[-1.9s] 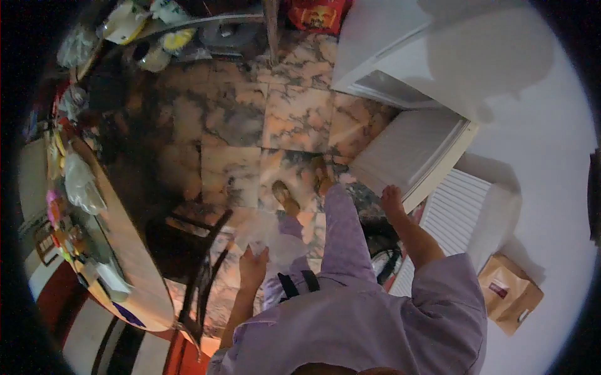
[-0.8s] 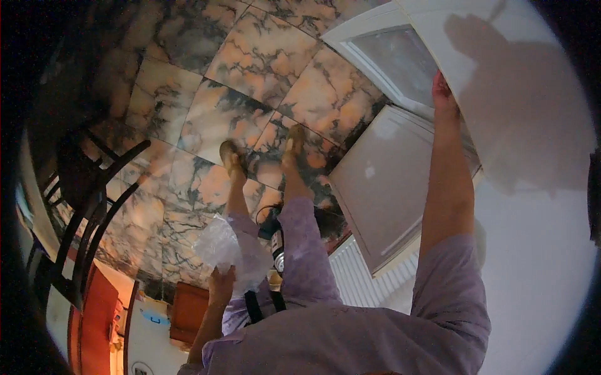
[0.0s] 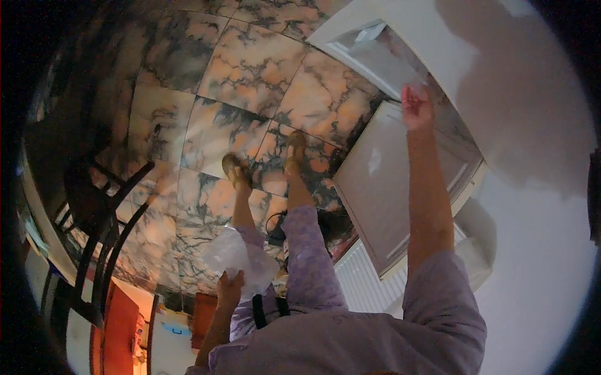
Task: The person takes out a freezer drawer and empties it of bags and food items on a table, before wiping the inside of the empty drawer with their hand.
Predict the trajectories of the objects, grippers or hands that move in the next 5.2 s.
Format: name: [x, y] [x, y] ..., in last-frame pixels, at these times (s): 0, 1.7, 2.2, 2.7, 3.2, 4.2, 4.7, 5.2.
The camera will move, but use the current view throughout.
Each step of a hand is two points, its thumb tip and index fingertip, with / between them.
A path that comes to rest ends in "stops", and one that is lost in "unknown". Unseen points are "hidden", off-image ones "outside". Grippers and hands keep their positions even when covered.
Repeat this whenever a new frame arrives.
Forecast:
empty clear plastic bag: [239, 258] [267, 253] [267, 250] [264, 250] [261, 251] [259, 251] [258, 248] [259, 246]
white plastic freezer drawer: [399, 58] [385, 98] stops
large clear bag of pink meat: hidden [382, 68] [387, 91] [387, 102] [386, 102] [396, 76] [382, 62] [380, 62]
left hand: [240, 274]/[237, 272] [250, 267]/[254, 261] [254, 262]/[252, 260] [247, 260]/[247, 258] [245, 259]/[244, 257] [242, 257]/[240, 260] [244, 255]/[242, 256] [244, 253]/[240, 253]
right hand: [422, 87]/[420, 84] [395, 77]/[415, 73] [416, 121]/[413, 117] [434, 154]/[434, 149] [420, 133]/[441, 122] [409, 77]/[414, 75] [413, 72]/[415, 72] [391, 128]/[417, 111]

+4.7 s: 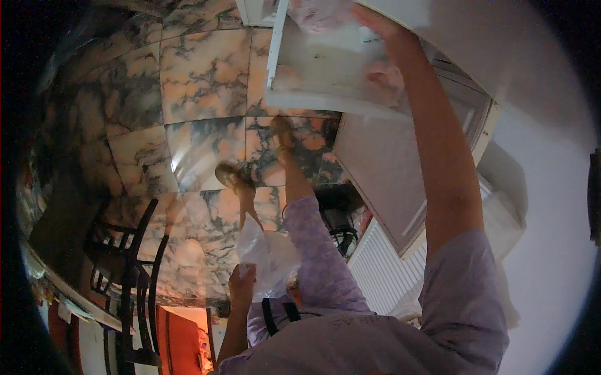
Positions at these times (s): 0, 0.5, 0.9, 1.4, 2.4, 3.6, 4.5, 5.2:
empty clear plastic bag: [265, 256] [266, 253] [268, 252] [271, 253] [343, 139] [376, 154] [391, 177] [386, 196]
white plastic freezer drawer: [343, 54] [343, 54] [343, 54] [343, 54] [345, 62] [357, 63] [358, 79] [352, 97]
large clear bag of pink meat: [319, 13] [317, 14] [317, 14] [317, 14] [317, 14] [329, 20] [324, 31] [316, 57]
small clear bag of pink meat: [382, 77] [382, 77] [379, 70] [399, 36] [391, 42] [404, 57] [410, 63] [397, 85]
left hand: [252, 268]/[253, 267] [251, 266]/[250, 265] [256, 263]/[255, 263] [259, 264]/[259, 264] [323, 85]/[318, 91] [336, 107]/[313, 107] [332, 112]/[320, 115] [327, 151]/[317, 153]
right hand: [365, 9]/[370, 9] [371, 83]/[394, 54] [371, 77]/[383, 52] [392, 36]/[398, 25] [435, 135]/[452, 118] [448, 160]/[482, 157] stops

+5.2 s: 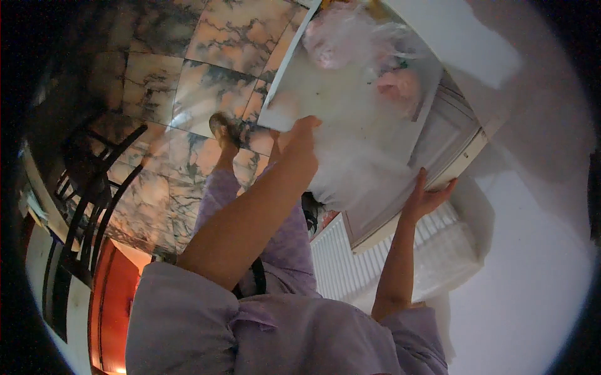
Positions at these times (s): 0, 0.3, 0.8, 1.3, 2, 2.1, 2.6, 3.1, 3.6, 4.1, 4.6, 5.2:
white freezer door: [423, 173] [423, 173] [350, 176] [295, 179] hidden hidden hidden hidden hidden hidden hidden hidden
empty clear plastic bag: [355, 180] [288, 190] [197, 232] [195, 240] [183, 278] [172, 295] [131, 321] [117, 287] [111, 273] [102, 266] [108, 282] [104, 279]
white plastic freezer drawer: [355, 84] [289, 91] [158, 128] [134, 135] [94, 133] [68, 169] [66, 280] [80, 252] [79, 230] [72, 232] [72, 237] [72, 239]
large clear bag of pink meat: [338, 39] [260, 55] [111, 133] [89, 156] [57, 164] [38, 198] [55, 295] [74, 265] [70, 241] [59, 240] [56, 247] [49, 280]
small clear bag of pink meat: [397, 87] [328, 90] [170, 138] [141, 150] [78, 170] [51, 228] [80, 304] [92, 266] [94, 251] [82, 251] stops
white and green food packet: [399, 52] [323, 47] [102, 126] [62, 163] hidden hidden [61, 318] [73, 290] [69, 271] [60, 278] [61, 301] [61, 301]
yellow food packet: [362, 7] [266, 4] [102, 78] [68, 98] hidden hidden hidden [52, 238] [51, 212] [41, 209] [46, 224] [46, 224]
left hand: [316, 121]/[307, 122] [240, 152]/[238, 150] [155, 216]/[158, 208] [151, 229]/[157, 220] [132, 265]/[138, 243] [119, 283]/[124, 260] [104, 326]/[103, 309] [104, 289]/[105, 279] [96, 271]/[99, 264] [82, 265]/[87, 255] [92, 277]/[95, 270] [89, 275]/[93, 268]
right hand: [423, 170]/[456, 180] [424, 168]/[455, 176] [425, 158]/[446, 162] [330, 106]/[328, 96] [141, 156]/[127, 104] [91, 234]/[62, 176] [74, 320]/[61, 302] [86, 258]/[81, 247] [100, 247]/[98, 238] [89, 260]/[91, 249] [65, 252]/[57, 250] [51, 284]/[46, 284]

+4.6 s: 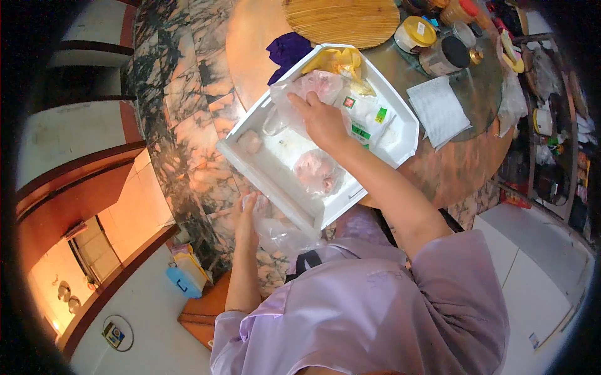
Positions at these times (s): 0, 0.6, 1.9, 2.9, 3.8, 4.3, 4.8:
empty clear plastic bag: [284, 232] [294, 226] [294, 233] [296, 236] [295, 236] [287, 234] [281, 233]
white plastic freezer drawer: [319, 136] [318, 136] [321, 135] [319, 139] [319, 138] [312, 137] [306, 136]
large clear bag of pink meat: [308, 97] [381, 107] [457, 161] [407, 172] stops
white and green food packet: [364, 120] [364, 120] [364, 120] [358, 130] [360, 125] [375, 117] [384, 122]
left hand: [254, 193]/[248, 189] [269, 188]/[260, 185] [280, 193]/[268, 192] [284, 200]/[273, 197] [288, 200]/[277, 197] [279, 201]/[269, 198] [274, 198]/[266, 195]
right hand: [309, 124]/[298, 97] [383, 111]/[377, 83] [486, 164]/[484, 158] [382, 123]/[382, 126] [385, 119]/[383, 117] [412, 115]/[408, 111] [421, 113]/[415, 106]

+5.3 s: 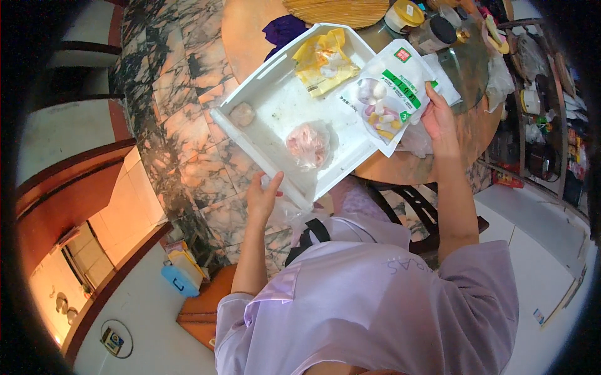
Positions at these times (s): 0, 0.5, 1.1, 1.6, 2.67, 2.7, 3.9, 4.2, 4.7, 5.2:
empty clear plastic bag: [289, 211] [281, 213] [281, 214] [289, 210] [288, 204] [288, 204] [284, 188] [284, 189] [289, 191] [286, 216]
white and green food packet: [393, 94] [420, 94] [427, 80] [417, 78] stops
yellow food packet: [324, 62] [324, 62] [324, 62] [324, 62] [336, 85] [335, 86] [306, 118] [307, 115] [363, 92] [419, 59]
left hand: [280, 173]/[269, 173] [274, 174]/[264, 173] [269, 176]/[262, 173] [274, 177]/[264, 176] [268, 170]/[264, 175] [271, 168]/[268, 174] [290, 129]/[286, 136] [286, 131]/[282, 136] [273, 148]/[272, 150] [271, 181]/[264, 186]
right hand: [429, 84]/[420, 79] [455, 99]/[448, 90] [450, 92]/[447, 87] [403, 80]/[411, 68] [357, 84]/[358, 76] [356, 84]/[355, 76] [328, 122]/[333, 119] [334, 110]/[341, 111] [400, 88]/[399, 82] [438, 81]/[434, 69]

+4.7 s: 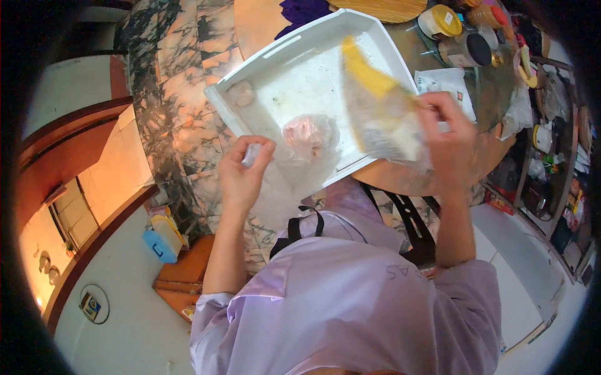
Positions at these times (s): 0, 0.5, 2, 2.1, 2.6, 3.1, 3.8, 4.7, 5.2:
empty clear plastic bag: [280, 192] [273, 210] [283, 208] [276, 206] [274, 199] [281, 199] stops
white plastic freezer drawer: [315, 101] [315, 101] [321, 107] [320, 105] [318, 107] [322, 107] [333, 108] [330, 108] [326, 108]
small clear bag of pink meat: [308, 138] [308, 138] [341, 104] [369, 99] [475, 114] [472, 109] stops
yellow food packet: [383, 108] [448, 76] stops
left hand: [270, 143]/[268, 144] [263, 172]/[254, 174] [275, 169]/[260, 169] [270, 168]/[254, 168] [270, 150]/[258, 152] [277, 152]/[268, 149] [289, 151]/[272, 145] [286, 154]/[270, 150] [283, 154]/[270, 149]
right hand: [424, 109]/[424, 102] [460, 102]/[460, 89] [357, 123]/[350, 100] [384, 123]/[378, 96] [476, 116]/[481, 115] [429, 91]/[435, 78] [250, 98]/[260, 83] stops

